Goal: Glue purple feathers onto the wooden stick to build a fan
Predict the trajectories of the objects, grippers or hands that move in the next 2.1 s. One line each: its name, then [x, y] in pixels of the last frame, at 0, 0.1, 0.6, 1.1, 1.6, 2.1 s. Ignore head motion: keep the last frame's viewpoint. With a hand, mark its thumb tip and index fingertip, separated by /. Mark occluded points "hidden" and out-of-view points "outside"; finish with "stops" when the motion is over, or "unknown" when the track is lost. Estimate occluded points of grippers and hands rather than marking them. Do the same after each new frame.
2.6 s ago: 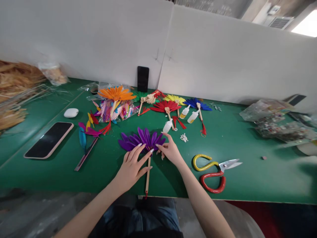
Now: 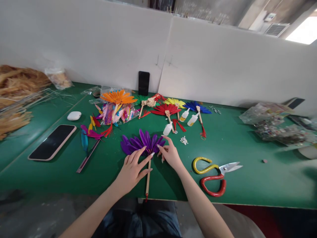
left hand: [149, 169]/[153, 155] [149, 169]/[153, 156] [148, 170]/[153, 156] [148, 168]/[153, 155] [126, 153]/[127, 146] [119, 156]/[116, 150]
right hand: [159, 145]/[161, 137] [160, 144]/[162, 137] [163, 142]/[164, 137] [163, 142]/[165, 137] [169, 140]/[170, 136] [171, 140]/[170, 138]

